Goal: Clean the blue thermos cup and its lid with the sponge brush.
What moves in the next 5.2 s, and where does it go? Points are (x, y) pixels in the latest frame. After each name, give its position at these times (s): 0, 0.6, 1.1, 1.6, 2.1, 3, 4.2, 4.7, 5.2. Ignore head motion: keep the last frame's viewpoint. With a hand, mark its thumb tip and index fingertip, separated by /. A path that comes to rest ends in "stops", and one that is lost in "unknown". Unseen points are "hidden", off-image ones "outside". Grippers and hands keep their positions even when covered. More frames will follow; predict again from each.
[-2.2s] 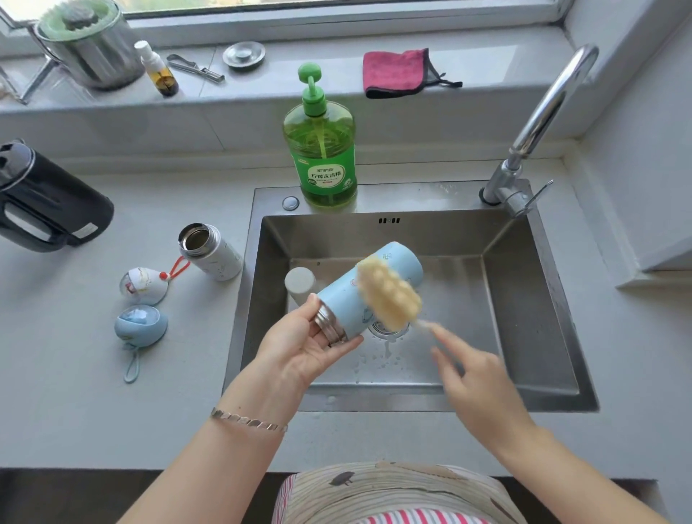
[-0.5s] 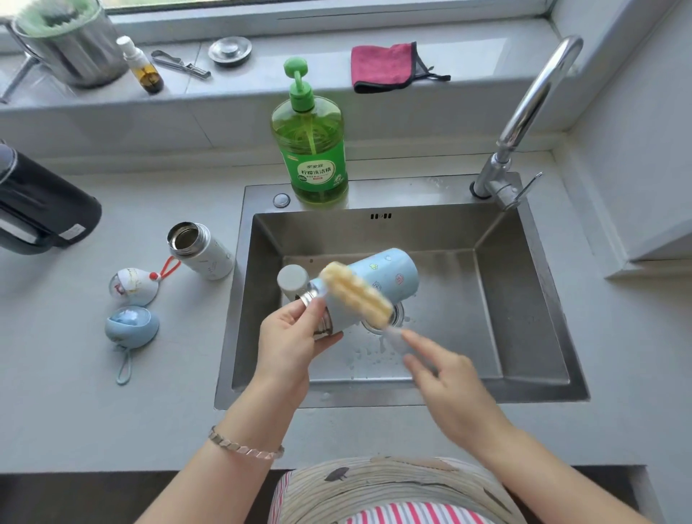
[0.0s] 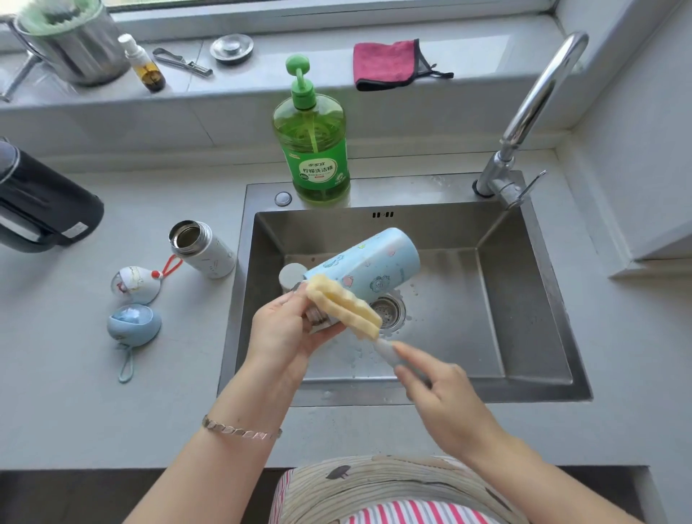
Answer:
blue thermos cup: (365, 272) (353, 280) (370, 317) (390, 336) (370, 298) (348, 282) (392, 321) (352, 308) (345, 308)
sponge brush with blue handle: (365, 325) (422, 294) (448, 274) (441, 297) (370, 330) (422, 294) (429, 262) (401, 304) (398, 308)
left hand: (313, 282)/(330, 285) (317, 283)/(329, 288) (324, 303)/(335, 311) (345, 321)/(357, 327) (324, 300)/(341, 314) (313, 280)/(327, 288) (397, 363)/(373, 293) (376, 340)/(352, 291) (368, 343)/(345, 294)
right hand: (394, 361)/(373, 340) (437, 337)/(428, 313) (436, 308)/(442, 286) (425, 337)/(419, 325) (400, 367)/(378, 334) (437, 335)/(427, 310) (390, 321)/(416, 299) (430, 342)/(412, 311) (429, 338)/(408, 310)

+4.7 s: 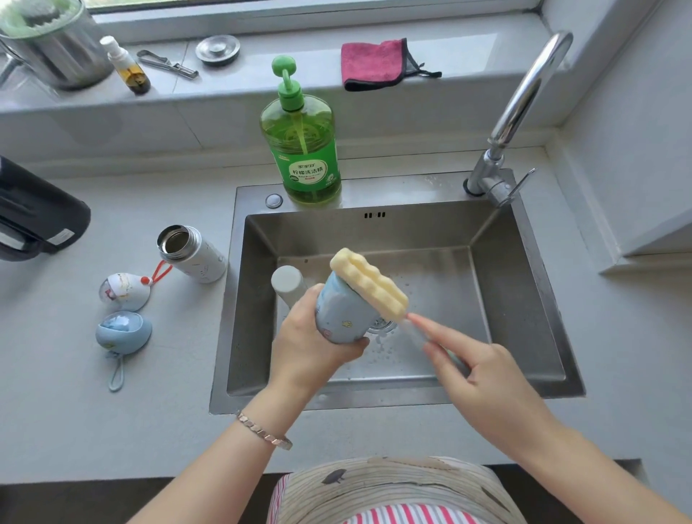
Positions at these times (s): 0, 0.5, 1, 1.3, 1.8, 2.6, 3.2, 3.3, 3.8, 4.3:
blue thermos cup: (344, 311) (337, 311) (341, 315) (340, 312) (348, 314) (340, 313) (361, 340) (361, 338) (366, 290) (327, 317)
sponge brush with blue handle: (393, 307) (390, 310) (394, 315) (389, 313) (392, 303) (393, 310) (397, 298) (400, 297) (414, 278) (395, 310)
left hand: (369, 342)/(343, 294) (361, 346)/(337, 297) (357, 349)/(335, 295) (357, 344)/(333, 293) (366, 346)/(341, 291) (358, 346)/(335, 288) (335, 361)/(373, 311) (334, 358)/(375, 309) (349, 281)/(343, 284) (358, 327)/(331, 301)
right hand: (423, 344)/(403, 313) (421, 340)/(399, 313) (420, 346)/(400, 320) (415, 346)/(395, 321) (418, 335)/(397, 306) (420, 340)/(402, 315) (377, 349)/(389, 338) (371, 353)/(388, 339) (393, 336)/(387, 320) (424, 331)/(401, 317)

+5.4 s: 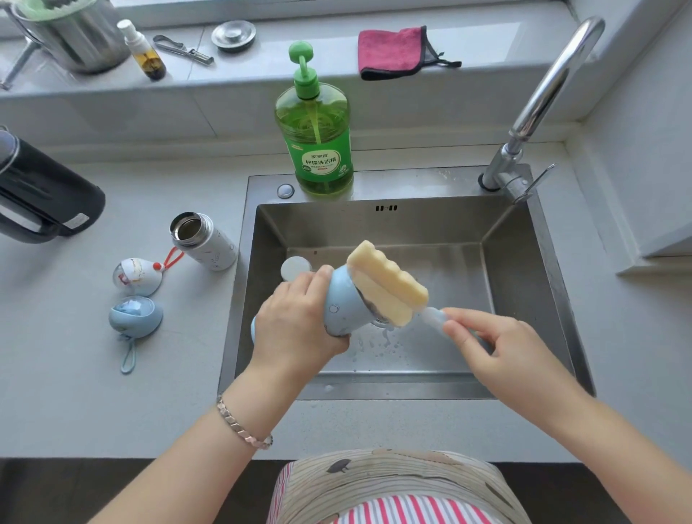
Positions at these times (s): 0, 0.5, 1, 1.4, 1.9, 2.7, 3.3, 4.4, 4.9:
blue thermos cup: (330, 306) (331, 308) (335, 308) (350, 310) (338, 322) (350, 312) (327, 324) (324, 332) (350, 358)
sponge brush with blue handle: (413, 303) (417, 313) (425, 308) (426, 297) (405, 306) (425, 316) (422, 325) (418, 332) (404, 357)
left hand: (340, 347)/(327, 280) (338, 351)/(330, 285) (340, 339)/(335, 275) (378, 336)/(356, 273) (376, 313)/(346, 288) (376, 341)/(361, 274) (329, 358)/(347, 291) (329, 372)/(338, 297) (376, 398)/(360, 318)
right hand: (442, 322)/(427, 328) (449, 332)/(433, 331) (456, 331)/(438, 321) (451, 322)/(429, 316) (427, 335)/(408, 335) (447, 338)/(431, 335) (455, 315)/(441, 321) (428, 327)/(447, 348) (405, 355)/(404, 365)

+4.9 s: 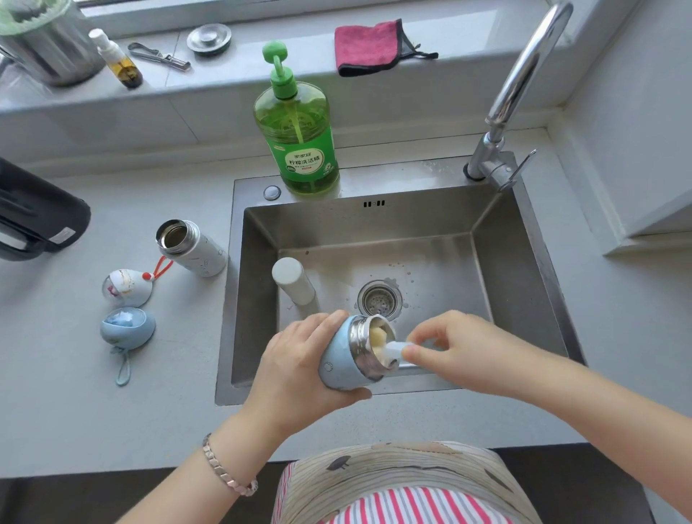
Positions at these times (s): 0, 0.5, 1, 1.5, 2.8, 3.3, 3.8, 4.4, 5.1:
blue thermos cup: (341, 354) (349, 344) (341, 340) (347, 349) (337, 333) (343, 337) (351, 338) (356, 347) (338, 341)
sponge brush with blue handle: (394, 350) (374, 320) (374, 312) (391, 322) (388, 335) (392, 334) (394, 337) (391, 328) (377, 320)
left hand: (369, 392)/(349, 314) (372, 376)/(356, 309) (370, 372)/(349, 308) (377, 382)/(358, 314) (367, 351)/(333, 297) (363, 365)/(341, 304) (369, 368)/(353, 308) (385, 375)/(357, 315) (370, 370)/(343, 312)
right hand: (394, 348)/(394, 357) (386, 296)/(384, 315) (411, 276)/(404, 297) (430, 276)/(410, 302) (447, 274)/(410, 321) (438, 288)/(407, 329) (430, 297)/(401, 328) (435, 288)/(405, 315) (429, 284)/(394, 310)

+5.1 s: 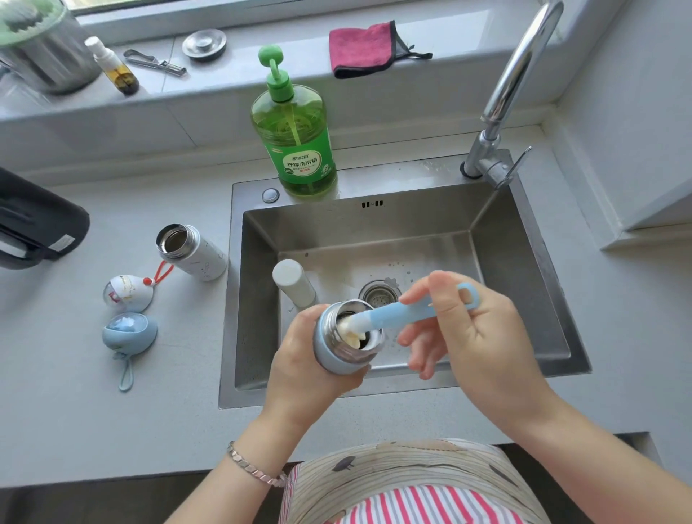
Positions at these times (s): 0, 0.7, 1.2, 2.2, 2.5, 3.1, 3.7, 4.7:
blue thermos cup: (342, 340) (340, 350) (336, 349) (328, 351) (333, 353) (308, 328) (297, 323) (304, 335)
sponge brush with blue handle: (381, 318) (373, 318) (376, 339) (341, 336) (352, 339) (396, 264) (386, 268) (269, 304)
left hand: (374, 368)/(346, 312) (370, 380)/(346, 320) (367, 380)/(343, 319) (360, 376)/(332, 314) (360, 371)/(334, 316) (327, 349)/(308, 300) (307, 325)/(290, 301) (154, 338)/(96, 329)
right hand: (431, 281)/(398, 308) (392, 272)/(384, 310) (407, 284)/(388, 318) (338, 305)/(342, 331) (356, 290)/(349, 330) (468, 205)/(440, 235) (414, 265)/(408, 269) (313, 328)/(292, 319)

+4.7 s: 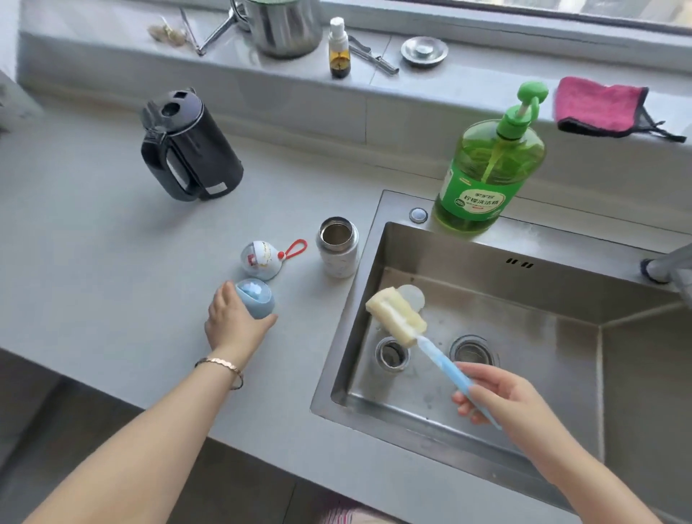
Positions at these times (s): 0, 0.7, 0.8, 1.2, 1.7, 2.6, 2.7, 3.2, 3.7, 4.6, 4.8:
sponge brush with blue handle: (422, 342) (497, 379) (520, 401) (599, 411) (626, 393) (596, 427) (620, 409) (619, 422) (622, 420) (610, 423) (596, 428)
blue thermos lid with strap: (254, 297) (400, 361) (431, 365) (517, 362) (551, 354) (517, 370) (531, 376) (534, 379) (546, 387) (539, 391) (535, 391)
left hand: (274, 315)/(229, 286) (423, 380)/(402, 349) (460, 380)/(437, 363) (529, 359)/(505, 353) (569, 346)/(554, 338) (550, 367)/(522, 343) (540, 364)/(527, 345) (557, 413)/(523, 340) (550, 434)/(562, 356) (561, 440)/(523, 350) (570, 444)/(544, 352)
right hand: (466, 391)/(447, 372) (528, 437)/(518, 415) (557, 464)/(544, 441) (611, 479)/(602, 429) (630, 450)/(624, 415) (649, 485)/(628, 442) (659, 472)/(634, 425) (663, 480)/(634, 433) (665, 481)/(636, 434) (645, 477)/(623, 431) (638, 485)/(616, 442)

